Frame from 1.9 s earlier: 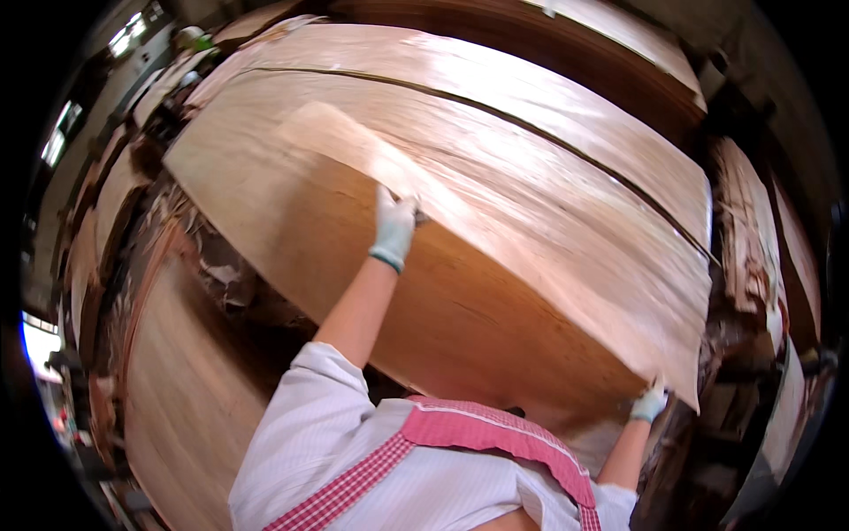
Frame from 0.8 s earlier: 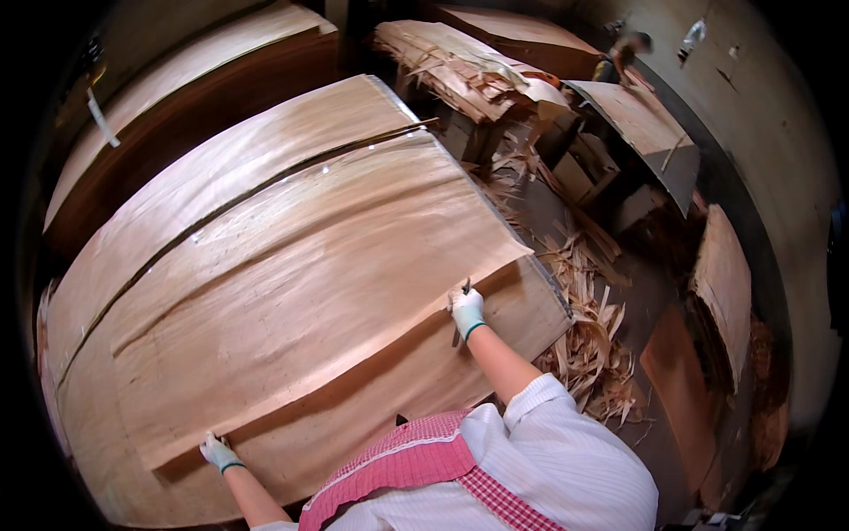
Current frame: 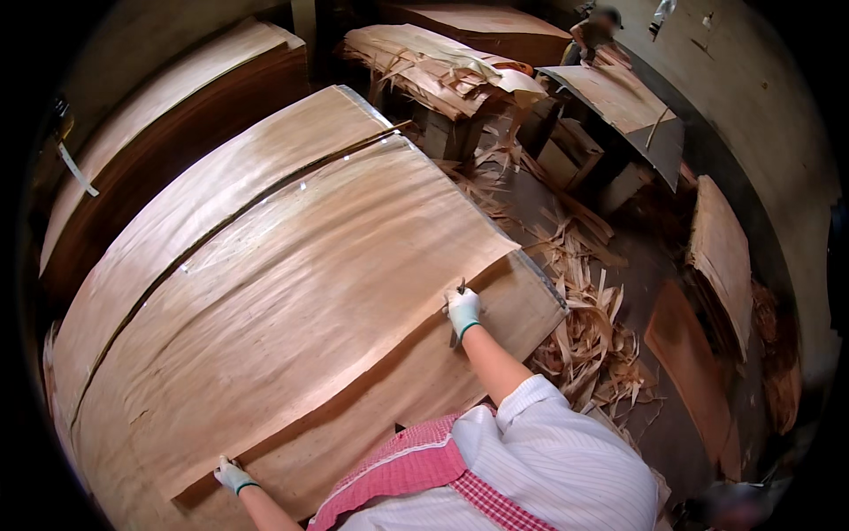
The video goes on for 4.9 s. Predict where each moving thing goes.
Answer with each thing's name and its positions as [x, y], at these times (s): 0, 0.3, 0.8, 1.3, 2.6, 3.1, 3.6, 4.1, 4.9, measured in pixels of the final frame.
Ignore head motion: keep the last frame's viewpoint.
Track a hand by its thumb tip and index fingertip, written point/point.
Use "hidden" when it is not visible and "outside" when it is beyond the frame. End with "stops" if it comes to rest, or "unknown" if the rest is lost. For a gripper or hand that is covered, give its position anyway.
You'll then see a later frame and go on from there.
large wood veneer sheet: [318, 305] [293, 322] [274, 345] [310, 311] [220, 371] [230, 342] [235, 356] [296, 327] [296, 327]
small dark knife: [460, 289] [475, 307] [443, 286] [429, 306] [321, 343] [329, 339] [335, 339] [201, 412] [227, 445]
left hand: [219, 453]/[219, 457] [223, 462]/[218, 471] [227, 440]/[235, 445] [222, 452]/[228, 457] [191, 408]/[181, 410] [244, 457]/[250, 458] [207, 460]/[204, 455] [154, 455]/[148, 452] [169, 449]/[157, 442]
right hand: [446, 288]/[449, 293] [466, 292]/[468, 304] [437, 295]/[439, 294] [421, 312]/[430, 308] [322, 353]/[325, 345] [331, 348]/[334, 347] [332, 348]/[339, 346] [206, 418]/[209, 410] [230, 448]/[236, 442]

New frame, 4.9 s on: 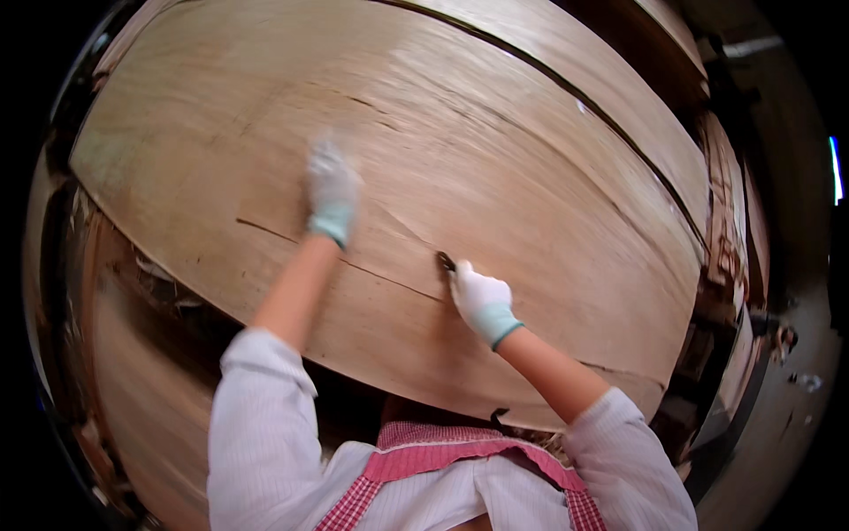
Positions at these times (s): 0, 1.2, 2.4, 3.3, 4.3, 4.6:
small dark knife: [447, 264] [653, 374] [563, 177] [399, 131] [629, 239] [683, 300]
left hand: [333, 160]/[325, 134] [599, 327]/[610, 316] [296, 135]/[269, 109] [360, 121]/[369, 97] [605, 219]/[609, 203] [601, 222]/[603, 206]
right hand: [451, 274]/[462, 276] [655, 379]/[655, 377] [569, 184]/[568, 180] [419, 138]/[427, 139] [638, 247]/[633, 244] [684, 303]/[682, 299]

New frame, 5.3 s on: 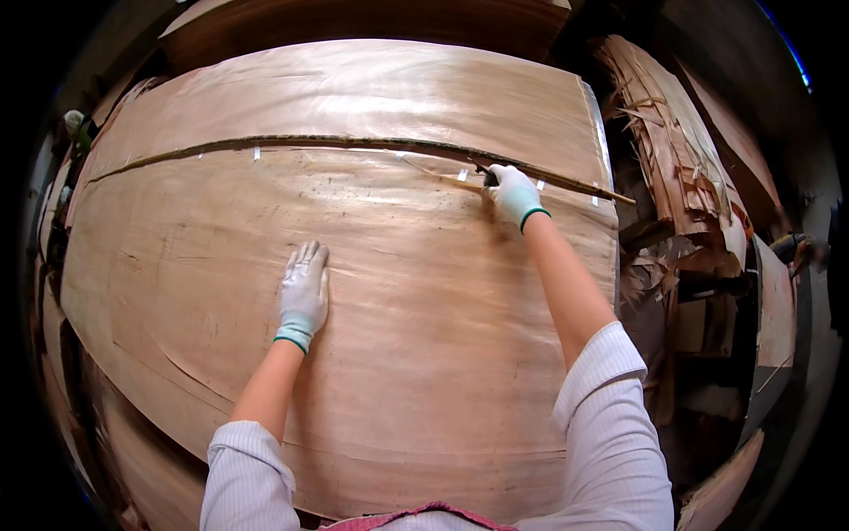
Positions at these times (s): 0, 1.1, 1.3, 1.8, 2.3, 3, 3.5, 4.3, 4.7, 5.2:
small dark knife: [486, 174] [273, 432] [270, 483] [327, 368] [233, 380] [214, 482] outside outside outside [749, 458]
wide veneer strip: [451, 179] [255, 297] [206, 246] hidden [125, 490] [81, 436] outside hidden [732, 520] [770, 405]
narrow veneer strip: hidden hidden [273, 385] [273, 385] [203, 378] [243, 444] [664, 463] hidden hidden hidden
left hand: [324, 270]/[324, 248] [283, 286]/[292, 287] [143, 205]/[146, 179] unknown
right hand: [489, 187]/[491, 180] [297, 431]/[274, 412] [283, 476]/[259, 462] [338, 382]/[326, 357] [231, 386]/[227, 364] [217, 485]/[212, 477] outside outside outside [763, 452]/[760, 442]

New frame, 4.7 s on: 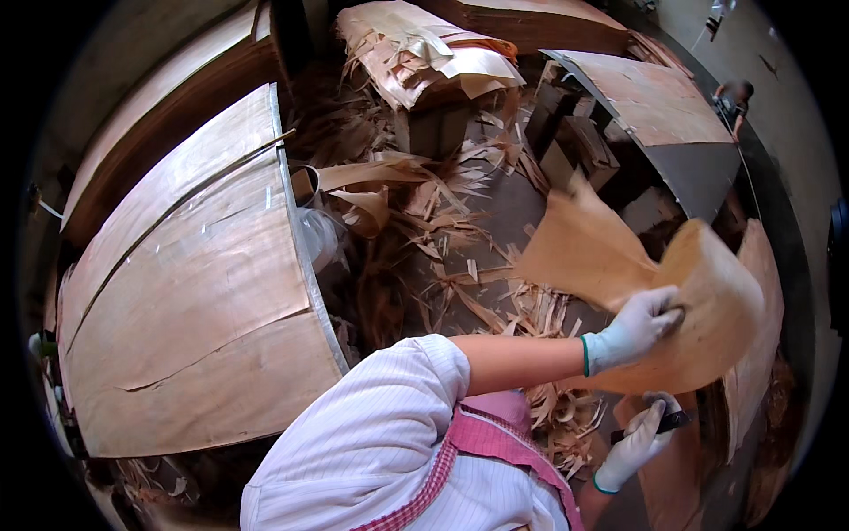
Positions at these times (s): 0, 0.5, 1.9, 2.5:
small dark knife: [657, 425] [644, 211] outside [372, 44]
wide veneer strip: [683, 305] [603, 133] outside [364, 44]
left hand: [680, 316]/[683, 312] [601, 129]/[600, 125] [361, 155]/[364, 159] [351, 192]/[355, 194]
right hand: [660, 403]/[654, 396] [661, 188]/[645, 183] outside [360, 44]/[358, 48]

